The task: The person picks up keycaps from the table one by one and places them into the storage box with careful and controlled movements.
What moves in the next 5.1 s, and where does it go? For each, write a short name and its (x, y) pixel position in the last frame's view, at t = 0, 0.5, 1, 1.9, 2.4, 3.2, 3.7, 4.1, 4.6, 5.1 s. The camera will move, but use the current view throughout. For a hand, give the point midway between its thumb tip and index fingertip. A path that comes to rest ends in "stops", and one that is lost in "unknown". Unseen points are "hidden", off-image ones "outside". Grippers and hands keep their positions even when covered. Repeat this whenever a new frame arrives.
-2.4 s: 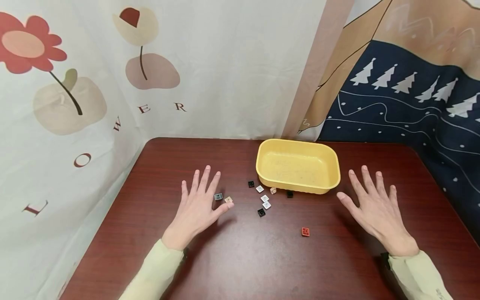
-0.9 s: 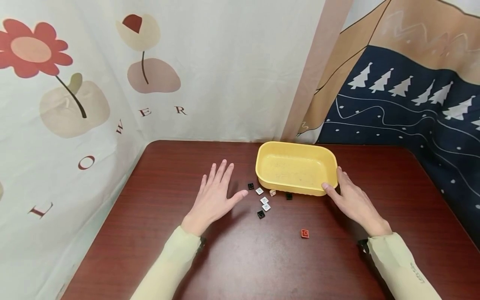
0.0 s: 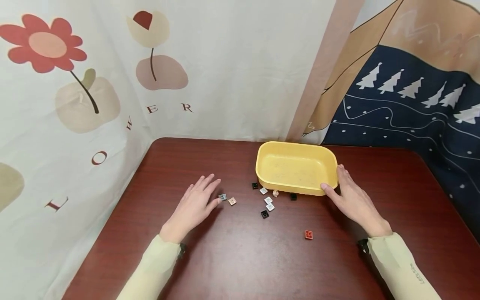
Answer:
gray keycap: (223, 197) (222, 197) (225, 198) (240, 180) (261, 167) (278, 167) (288, 169) (286, 177) stops
left hand: (213, 191) (219, 198) (219, 199) (234, 180) (255, 166) (274, 167) (285, 169) (285, 167) (277, 162) (255, 165)

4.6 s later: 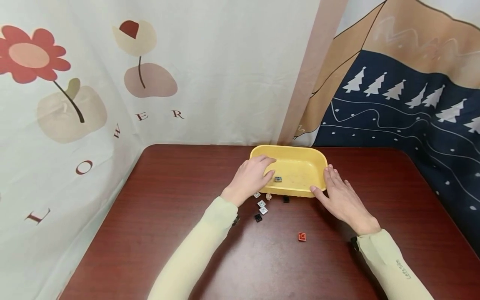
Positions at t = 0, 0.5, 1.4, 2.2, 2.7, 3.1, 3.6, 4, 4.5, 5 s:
left hand: (269, 166) (247, 169) (229, 190) (231, 206) (227, 209) (225, 209) (222, 208) (220, 209) (223, 208) (236, 194)

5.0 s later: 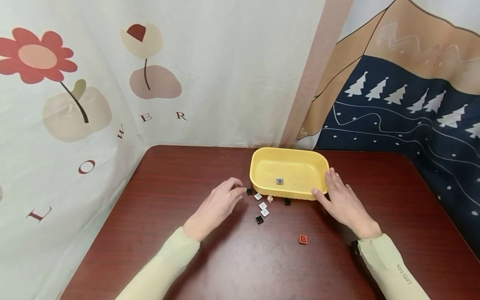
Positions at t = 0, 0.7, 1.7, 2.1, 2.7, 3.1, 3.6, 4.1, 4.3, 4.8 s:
left hand: (238, 195) (260, 181) (269, 174) (270, 175) (272, 176) (271, 168) (250, 166) (238, 178) (237, 182) (240, 191)

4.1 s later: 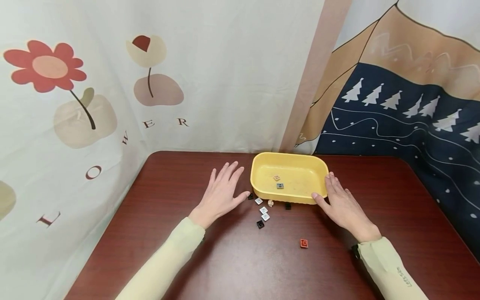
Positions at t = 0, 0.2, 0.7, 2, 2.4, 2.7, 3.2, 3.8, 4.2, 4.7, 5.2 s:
black keycap: (251, 197) (251, 197) (251, 197) (247, 199) (243, 199) (241, 198) (240, 195) (245, 190) (252, 186) (264, 179) (270, 176)
left hand: (239, 181) (238, 185) (241, 194) (241, 205) (239, 203) (237, 201) (236, 197) (241, 192) (250, 188) (263, 182) (268, 179)

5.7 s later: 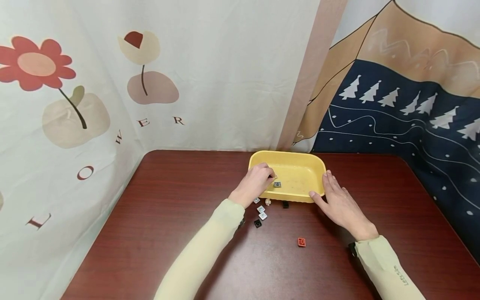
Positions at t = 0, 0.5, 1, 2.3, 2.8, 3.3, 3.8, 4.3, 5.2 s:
left hand: (268, 179) (268, 180) (269, 177) (256, 190) (256, 207) (258, 227) (254, 233) (251, 235) (247, 229)

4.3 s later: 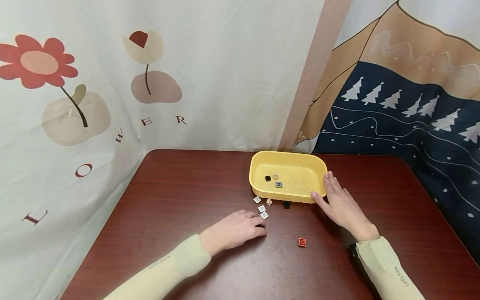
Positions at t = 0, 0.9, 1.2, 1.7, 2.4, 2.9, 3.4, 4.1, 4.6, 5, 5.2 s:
left hand: (252, 234) (248, 228) (251, 219) (262, 196) (270, 182) (270, 179) (268, 181) (270, 169) (261, 172) (258, 176) (254, 177)

